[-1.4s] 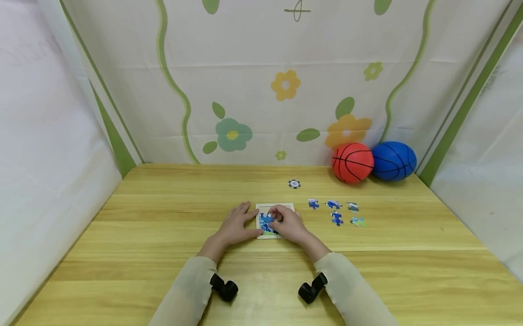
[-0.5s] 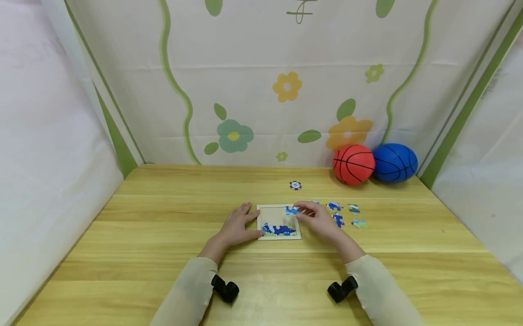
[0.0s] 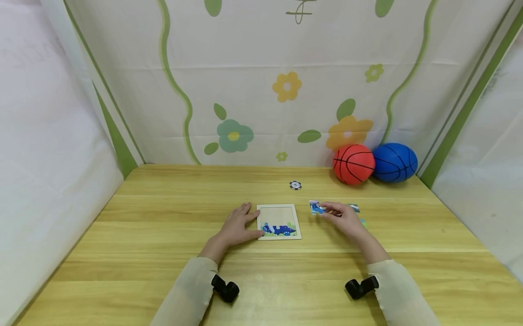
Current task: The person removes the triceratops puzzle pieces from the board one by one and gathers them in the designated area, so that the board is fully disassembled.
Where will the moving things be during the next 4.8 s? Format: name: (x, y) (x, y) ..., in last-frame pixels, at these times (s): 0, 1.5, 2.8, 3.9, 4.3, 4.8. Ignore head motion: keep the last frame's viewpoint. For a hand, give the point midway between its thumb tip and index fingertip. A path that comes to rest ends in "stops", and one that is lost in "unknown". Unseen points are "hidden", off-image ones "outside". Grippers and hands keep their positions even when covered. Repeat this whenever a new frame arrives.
right hand: (321, 212) (321, 218) (293, 234) (293, 233) stops

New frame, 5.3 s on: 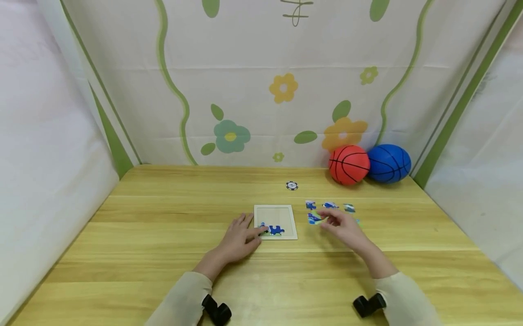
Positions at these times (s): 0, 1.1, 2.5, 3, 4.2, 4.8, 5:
blue and green dinosaur tail puzzle piece: (315, 219) (361, 239) stops
right hand: (319, 221) (367, 240) (369, 240) (354, 231) (278, 234) stops

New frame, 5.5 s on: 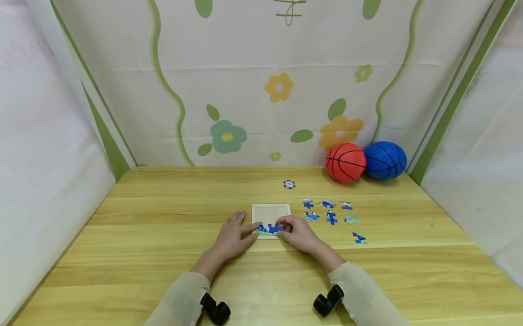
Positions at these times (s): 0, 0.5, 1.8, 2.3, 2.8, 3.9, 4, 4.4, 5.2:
dark blue dinosaur legs puzzle piece: (275, 228) (301, 221) (337, 235) stops
right hand: (277, 231) (304, 223) (343, 236) (343, 236) (342, 233) (268, 225) (267, 227) (265, 233) (264, 231)

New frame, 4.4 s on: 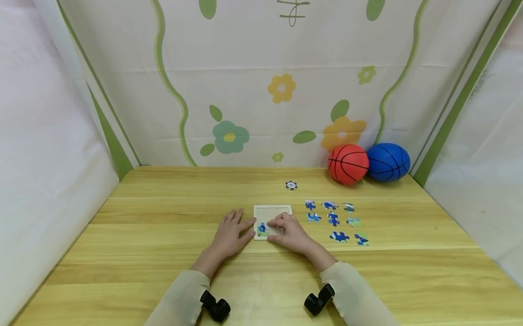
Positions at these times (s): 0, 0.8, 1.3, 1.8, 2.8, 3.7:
blue and green corner puzzle piece: (262, 229) (263, 228) (262, 227) (279, 218) (317, 233) hidden
right hand: (267, 234) (266, 231) (264, 232) (281, 221) (322, 234) unknown

